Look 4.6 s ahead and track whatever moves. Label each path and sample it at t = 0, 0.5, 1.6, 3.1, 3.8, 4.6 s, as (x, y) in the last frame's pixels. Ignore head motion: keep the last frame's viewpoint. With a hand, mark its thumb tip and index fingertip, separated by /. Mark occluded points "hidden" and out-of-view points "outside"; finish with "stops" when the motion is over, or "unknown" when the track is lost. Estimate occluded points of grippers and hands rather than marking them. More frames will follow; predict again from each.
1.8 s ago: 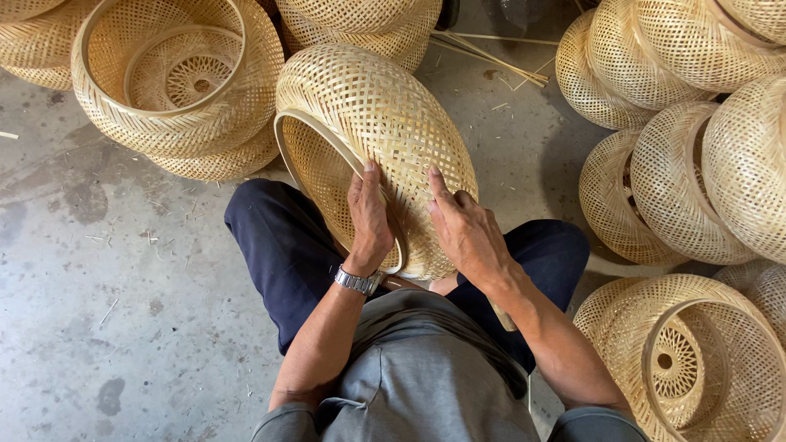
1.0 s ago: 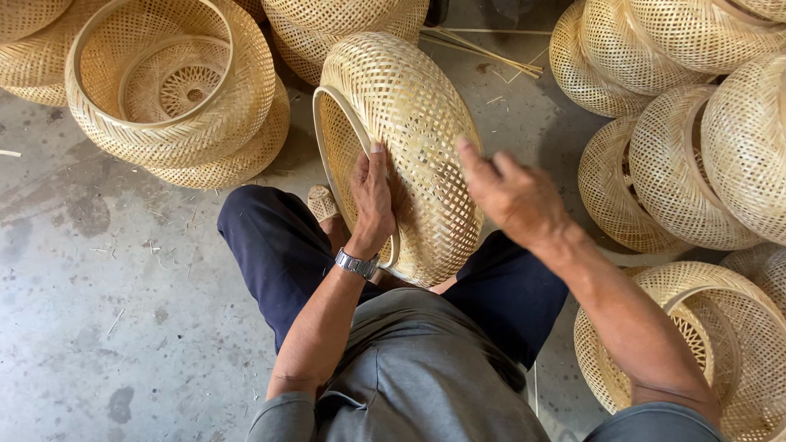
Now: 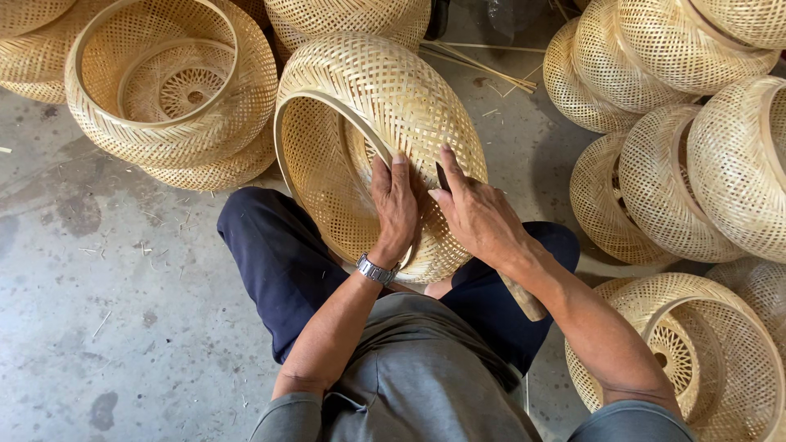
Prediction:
woven bamboo basket: (381, 157) (381, 158) (384, 160) (396, 156) (366, 156) (362, 149)
knife with wooden handle: (491, 252) (490, 257) (494, 261) hidden (482, 259) (477, 258)
left hand: (399, 157)/(406, 159) (401, 155)/(409, 155) (403, 159)/(408, 148) (385, 147)/(399, 144) (360, 150)/(374, 145) (373, 160)/(386, 165)
right hand: (437, 198)/(449, 140) (443, 197)/(445, 153) (442, 198)/(445, 155) (522, 157)/(533, 124) (439, 202)/(451, 154) (433, 192)/(442, 151)

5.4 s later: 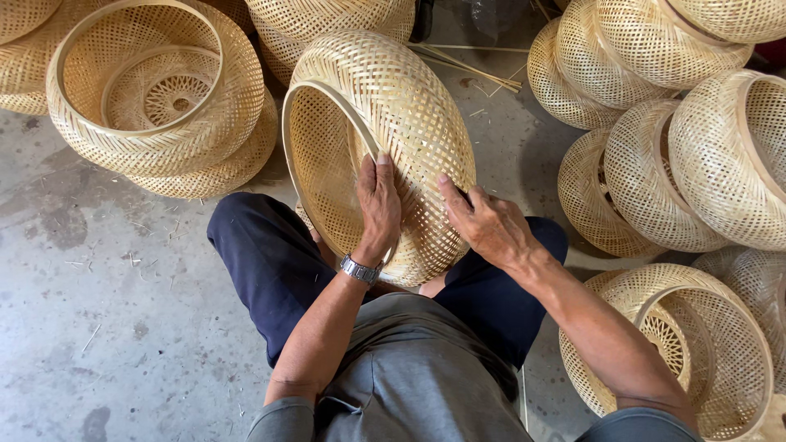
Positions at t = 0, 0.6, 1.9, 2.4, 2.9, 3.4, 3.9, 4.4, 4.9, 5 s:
woven bamboo basket: (379, 157) (377, 156) (367, 152) (373, 153) (377, 156) (387, 161) (403, 171) (403, 160) (409, 162) (409, 162)
knife with wooden handle: (493, 238) (512, 224) (523, 212) (510, 202) (525, 208) (484, 227) (489, 231) (516, 212) (522, 202) (522, 202)
left hand: (382, 157)/(392, 155) (361, 152)/(375, 153) (397, 162)/(394, 151) (422, 181)/(412, 151) (385, 154)/(399, 158) (339, 140)/(357, 140) (341, 167)/(360, 158) (357, 158)/(368, 145) (364, 157)/(374, 144) (366, 158)/(374, 144)
right hand: (451, 213)/(442, 178) (470, 189)/(472, 144) (488, 160)/(497, 117) (452, 188)/(442, 131) (498, 143)/(491, 159) (464, 181)/(456, 190) (471, 190)/(465, 188) (451, 204)/(446, 157) (443, 204)/(426, 148) (445, 203)/(429, 147)

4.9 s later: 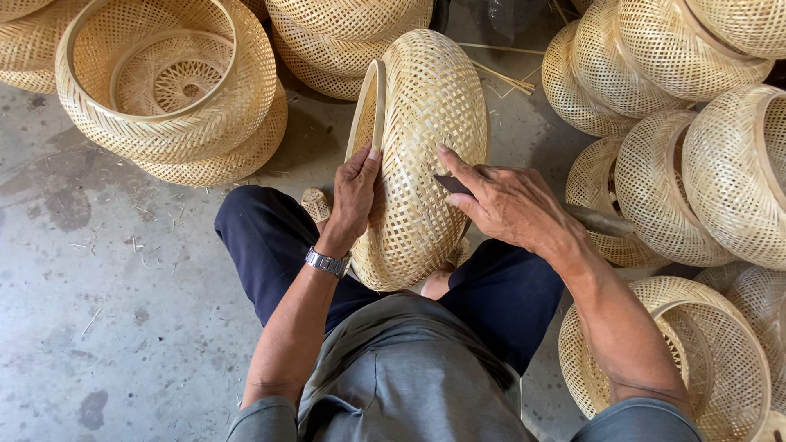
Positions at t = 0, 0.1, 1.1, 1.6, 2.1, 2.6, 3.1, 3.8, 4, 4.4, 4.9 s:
woven bamboo basket: (419, 160) (419, 160) (413, 158) (406, 157) (400, 157) (392, 156) (387, 154) (386, 155) (388, 155) (390, 155) (395, 155)
knife with wooden handle: (534, 204) (534, 204) (546, 203) (530, 204) (534, 194) (536, 194) (526, 194) (531, 180) (530, 178) (549, 163) (559, 146)
left hand: (375, 152)/(385, 139) (376, 153)/(384, 140) (380, 156)/(391, 145) (397, 163)/(405, 149) (400, 159)/(407, 149) (416, 181)/(407, 145) (428, 179)/(409, 140) (429, 182)/(409, 141) (430, 181)/(408, 141) (433, 182)/(414, 142) (435, 188)/(413, 146)
right hand: (454, 202)/(441, 146) (456, 202)/(443, 144) (469, 174)/(463, 122) (445, 192)/(433, 143) (444, 183)/(423, 154) (458, 174)/(442, 133) (439, 184)/(429, 134) (439, 176)/(426, 138) (438, 176)/(422, 142) (453, 178)/(425, 139) (456, 166)/(435, 167)

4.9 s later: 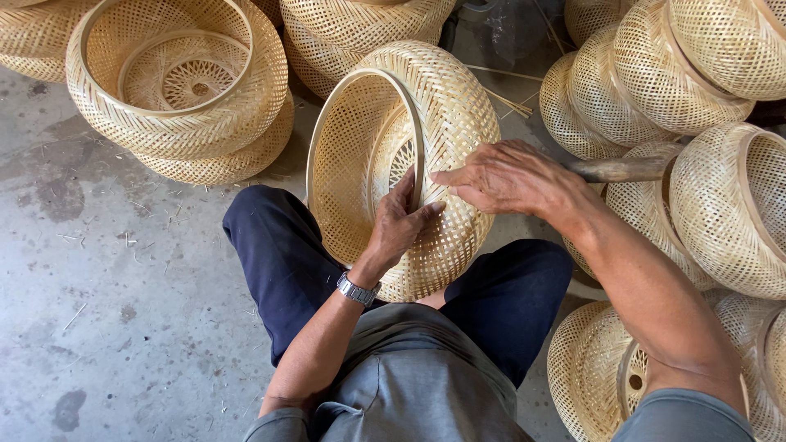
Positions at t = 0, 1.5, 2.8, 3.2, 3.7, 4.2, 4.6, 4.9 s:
woven bamboo basket: (403, 171) (400, 167) (398, 166) (400, 166) (399, 166) (399, 169) (421, 168) (419, 162)
knife with wooden handle: (562, 173) (545, 223) (545, 234) (549, 230) (532, 243) (519, 252) (496, 252) (490, 245)
left hand: (441, 205)/(421, 163) (426, 196)/(429, 173) (429, 198)/(421, 169) (430, 198)/(420, 167) (429, 196)/(427, 165) (396, 171)/(402, 173) (376, 168)/(386, 165) (364, 158)/(373, 157)
right hand: (463, 185)/(442, 185) (469, 202)/(466, 147) (463, 215)/(459, 158) (462, 217)/(450, 160) (481, 182)/(466, 153) (500, 195)/(491, 188) (487, 197)/(469, 213) (477, 198)/(465, 195)

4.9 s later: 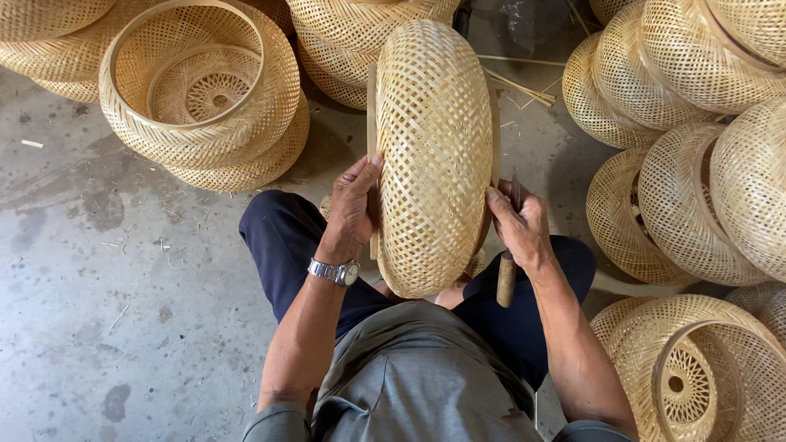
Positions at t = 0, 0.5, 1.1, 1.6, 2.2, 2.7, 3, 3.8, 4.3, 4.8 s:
woven bamboo basket: (432, 158) (429, 168) (436, 181) (445, 179) (449, 183) (465, 145) (454, 149) (443, 159) (433, 167) (419, 152)
knife with wooden handle: (510, 241) (506, 231) (507, 212) (520, 224) (524, 234) (572, 241) (578, 259) (560, 255) (519, 280) (492, 297)
left hand: (377, 158)/(386, 156) (371, 145)/(388, 145) (374, 181)/(395, 187) (375, 170)/(389, 171) (386, 166)/(404, 174) (384, 162)/(405, 166) (383, 160)/(403, 166) (384, 162)/(402, 172) (376, 163)/(392, 172) (350, 165)/(368, 169)
right hand: (493, 192)/(482, 190) (490, 184)/(483, 181) (492, 164)/(486, 163) (505, 177)/(499, 173) (510, 189)/(505, 182) (547, 208)/(549, 171) (488, 240)/(495, 181) (471, 241)/(461, 194) (525, 183)/(533, 147) (499, 242)/(475, 245)

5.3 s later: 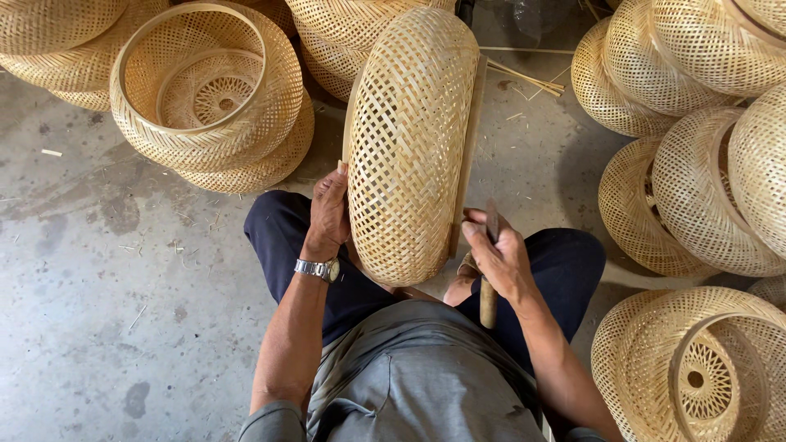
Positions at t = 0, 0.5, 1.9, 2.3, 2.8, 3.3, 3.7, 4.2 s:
woven bamboo basket: (411, 146) (412, 154) (429, 154) (422, 157) stops
knife with wooden handle: (490, 264) (478, 241) (532, 248) (519, 254) (521, 253) (522, 254) (522, 248) hidden
left hand: (341, 167)/(362, 170) (340, 161)/(360, 166) (374, 176)/(394, 177) (370, 179)/(389, 178) (375, 182)/(394, 181) (372, 182)/(391, 179) (375, 181)/(394, 180) (382, 183)/(401, 188)
right hand: (469, 228)/(464, 216) (456, 210)/(457, 205) (481, 223)/(489, 181) (456, 232)/(457, 177) (455, 231)/(452, 179) (473, 208)/(467, 174) (473, 212)/(477, 163) (488, 206)/(485, 171)

